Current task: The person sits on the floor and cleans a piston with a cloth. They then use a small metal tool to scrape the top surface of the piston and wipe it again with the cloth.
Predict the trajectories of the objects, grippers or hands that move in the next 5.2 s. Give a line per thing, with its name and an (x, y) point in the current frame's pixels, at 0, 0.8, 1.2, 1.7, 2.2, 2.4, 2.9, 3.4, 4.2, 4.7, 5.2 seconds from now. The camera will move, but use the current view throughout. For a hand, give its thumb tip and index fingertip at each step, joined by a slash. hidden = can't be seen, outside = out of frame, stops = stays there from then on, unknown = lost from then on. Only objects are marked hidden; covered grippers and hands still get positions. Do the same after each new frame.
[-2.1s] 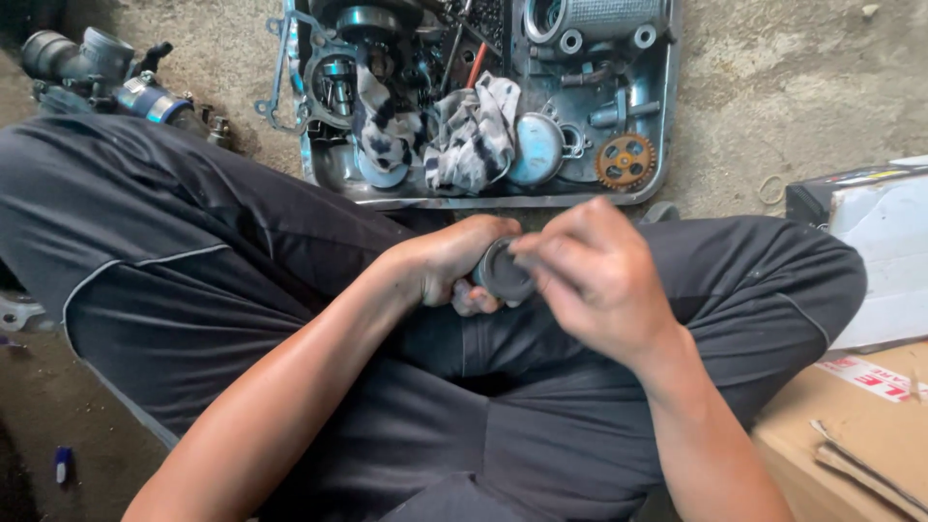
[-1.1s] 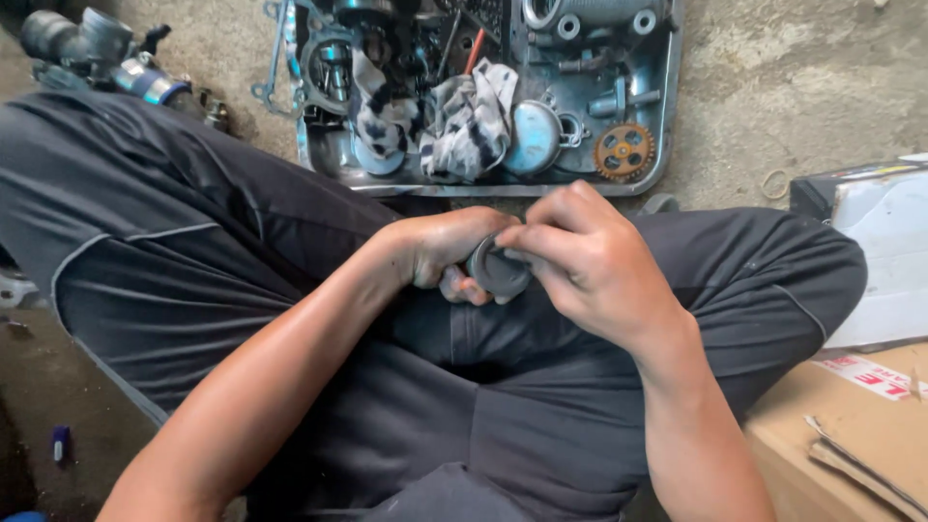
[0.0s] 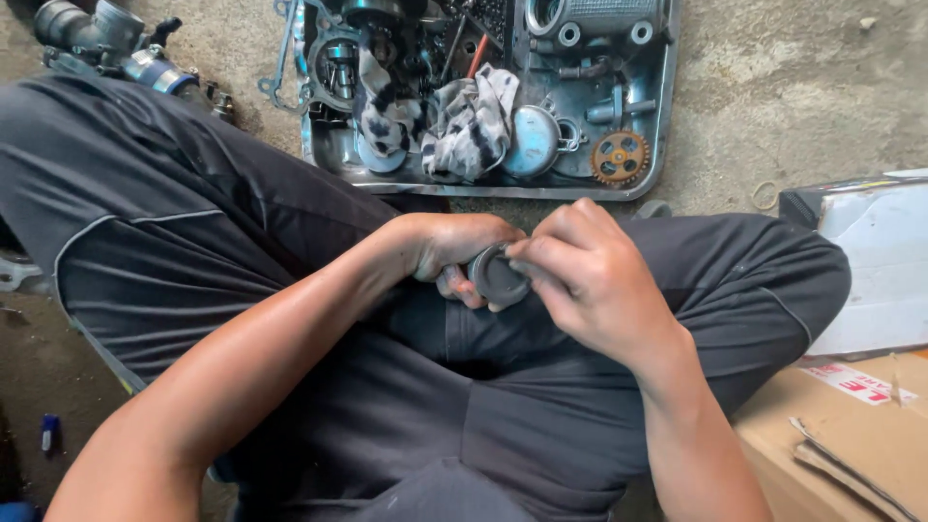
metal piston with dark crown: (499, 274) (497, 278) (498, 278) (498, 281) (497, 285) (500, 285) (499, 284) (499, 284) (501, 297) (410, 207) (406, 203)
white cloth with black stripes: (454, 128) (454, 128) (454, 128) (454, 128) (454, 128) (454, 128) (454, 128) (454, 128) (454, 128) (448, 113) (547, 88)
small thin metal scraper blade: (508, 257) (502, 297) (512, 266) (506, 277) (503, 285) (514, 286) (522, 280) (526, 286) (507, 158) (497, 91) (583, 79)
left hand: (521, 255)/(499, 289) (522, 252)/(505, 290) (522, 248)/(502, 290) (522, 248)/(501, 294) (523, 252)/(501, 296) (523, 252)/(504, 295) (521, 260)/(501, 298) (523, 254)/(503, 295) (524, 256)/(500, 297) (402, 153)/(421, 184) (391, 124)/(449, 134)
right hand: (531, 284)/(517, 270) (519, 295)/(515, 282) (527, 292)/(516, 276) (531, 300)/(515, 281) (524, 304)/(512, 288) (526, 314)/(512, 297) (525, 313)/(515, 299) (528, 318)/(520, 303) (572, 217)/(570, 216) (497, 96)/(499, 101) (790, 123)/(768, 68)

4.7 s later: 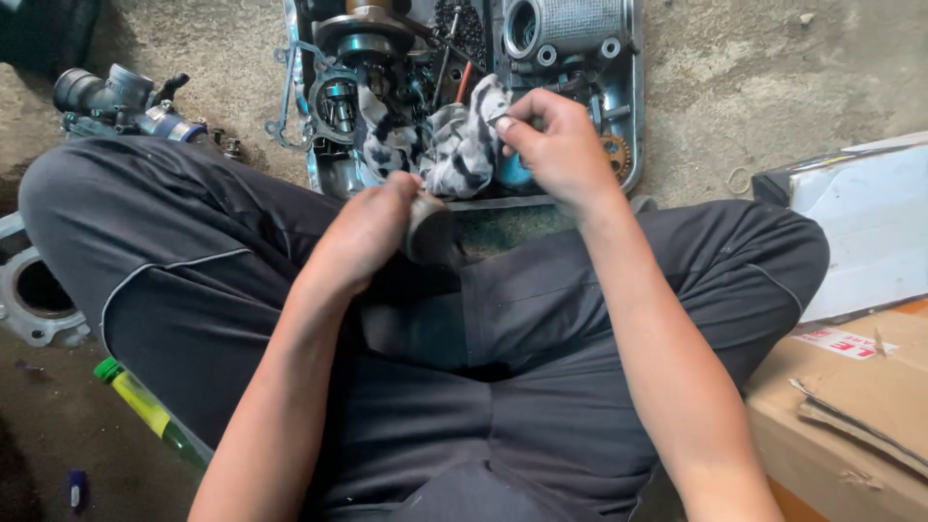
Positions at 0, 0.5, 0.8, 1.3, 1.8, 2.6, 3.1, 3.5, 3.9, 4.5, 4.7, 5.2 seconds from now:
metal piston with dark crown: (428, 232) (430, 229) (431, 249) (298, 195) (467, 284) hidden hidden hidden hidden hidden hidden hidden
white cloth with black stripes: (452, 142) (563, 123) (642, 132) (616, 120) (550, 323) (505, 283) (475, 281) (492, 279) (522, 269) (437, 209) (473, 236) (551, 227)
small thin metal scraper blade: (499, 119) (579, 103) (648, 90) (832, 54) (710, 109) (577, 169) (522, 182) (606, 141) (758, 123) hidden hidden hidden
left hand: (417, 183)/(435, 210) (412, 160)/(462, 163) (425, 176)/(462, 223) (255, 105)/(344, 163) (489, 239)/(512, 294) (534, 311)/(548, 283) (523, 289)/(537, 265) (534, 285)/(550, 263) (506, 234)/(540, 248) (381, 130)/(440, 140) (565, 286)/(549, 270) (474, 199)/(526, 241)
right hand: (499, 124)/(502, 128) (775, 140)/(752, 99) (844, 76)/(827, 42) (844, 83)/(830, 111) (707, 434)/(693, 423) (577, 176)/(582, 179) (527, 194)/(535, 184) (603, 143)/(609, 144) (753, 127)/(749, 140) (599, 178)/(586, 182) (540, 231)/(508, 220) (606, 218)/(609, 176)

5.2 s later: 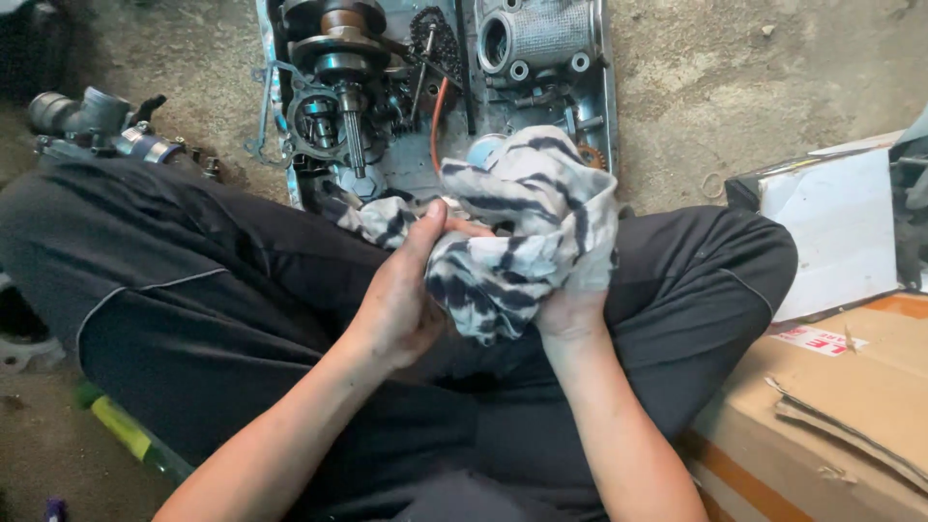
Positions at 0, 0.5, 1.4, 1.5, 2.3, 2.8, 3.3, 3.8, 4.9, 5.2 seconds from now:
metal piston with dark crown: hidden (418, 261) (446, 258) (449, 263) (489, 294) (489, 297) (489, 299) stops
white cloth with black stripes: (515, 232) (571, 252) (466, 215) (465, 211) (465, 224) stops
small thin metal scraper blade: hidden hidden (583, 231) (546, 245) (523, 308) (495, 296) (480, 309) (481, 321) stops
left hand: (437, 207)/(490, 246) (398, 183)/(456, 234) (424, 206)/(460, 213) (427, 205)/(470, 219) (471, 234)/(501, 260) (477, 240)/(501, 279) (468, 247)/(490, 272) (466, 251)/(490, 263) (466, 250)/(490, 275) (459, 251)/(486, 266)
right hand: (567, 222)/(570, 180) (601, 222)/(573, 182) (600, 230)/(593, 220) (565, 254)/(558, 247) (523, 319)/(530, 303) (501, 306)/(507, 292) (489, 320)/(494, 309) (486, 332)/(491, 327) (497, 322)/(499, 317) (489, 330)/(497, 325)

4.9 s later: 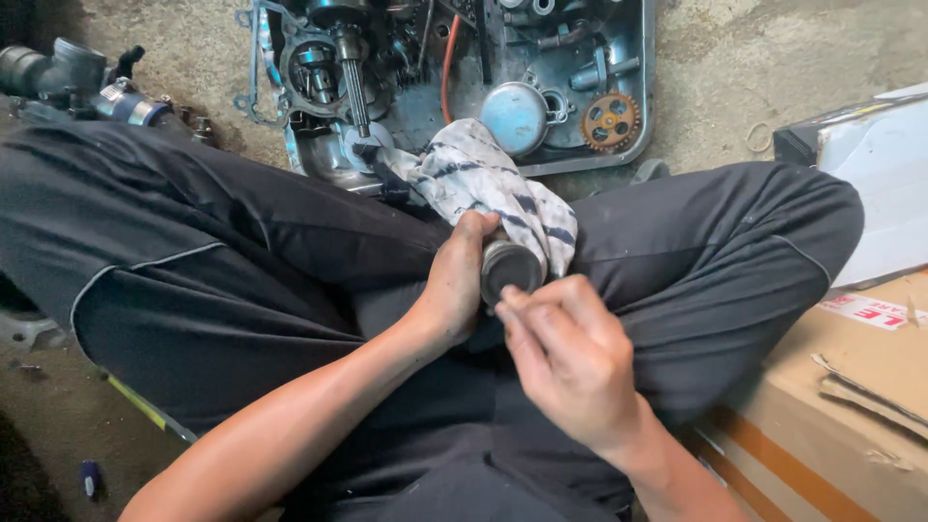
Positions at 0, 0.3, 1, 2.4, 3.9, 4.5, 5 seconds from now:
metal piston with dark crown: (510, 271) (510, 276) (511, 273) (511, 293) (523, 268) (515, 263) (517, 260)
small thin metal scraper blade: (502, 300) (499, 302) (498, 299) (522, 307) (543, 263) (527, 265) (519, 264)
left hand: (483, 215)/(510, 242) (475, 217)/(505, 232) (475, 215)/(509, 228) (511, 225)/(535, 260) (487, 221)/(525, 252) (487, 217)/(518, 249) (483, 218)/(518, 248)
right hand: (522, 299)/(525, 293) (513, 307)/(523, 303) (521, 296)/(525, 282) (535, 310)/(530, 289) (538, 283)/(543, 272) (537, 276)/(543, 263) (529, 275)/(533, 263)

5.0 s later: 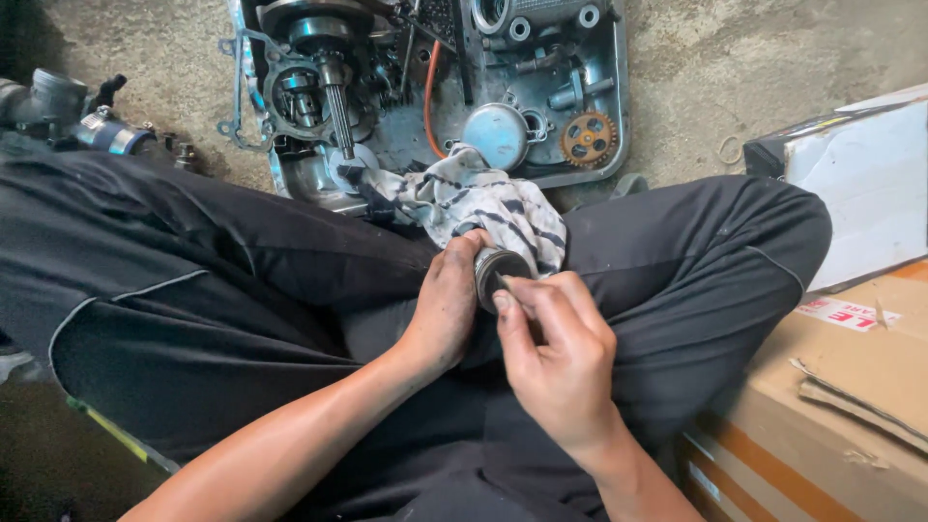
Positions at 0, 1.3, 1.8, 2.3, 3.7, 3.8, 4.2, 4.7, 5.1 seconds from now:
small thin metal scraper blade: (502, 283) (500, 289) (504, 292) (517, 291) (521, 284) (517, 284) (504, 271) (487, 282) (491, 270)
left hand: (466, 237)/(501, 266) (471, 227)/(498, 251) (470, 225)/(497, 245) (481, 227)/(506, 251) (485, 226)/(516, 254) stops
right hand: (511, 293)/(515, 282) (509, 304)/(506, 282) (511, 309)/(508, 289) (514, 313)/(515, 303) (510, 298)/(521, 273) (507, 297)/(518, 275) (503, 289)/(510, 271) (492, 287)/(506, 265) (494, 289)/(502, 283)

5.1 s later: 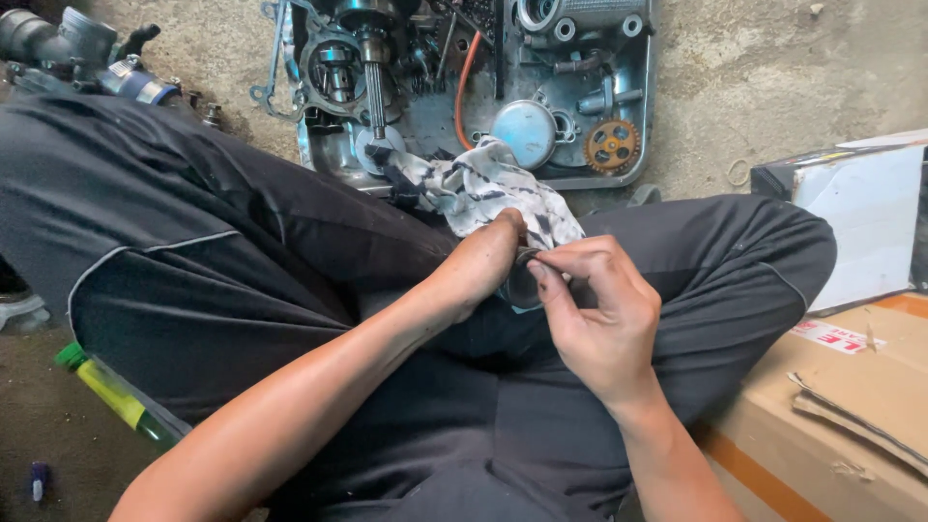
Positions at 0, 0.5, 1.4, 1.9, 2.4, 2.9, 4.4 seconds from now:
small thin metal scraper blade: (531, 257) (539, 260) (585, 273) (558, 279) (521, 280) (523, 285) (541, 278)
right hand: (530, 277)/(542, 270) (539, 277)/(549, 271) (576, 286)/(598, 253) (559, 288)/(573, 278) (533, 283)/(540, 271) (534, 292)/(538, 279) (537, 299)/(544, 287)

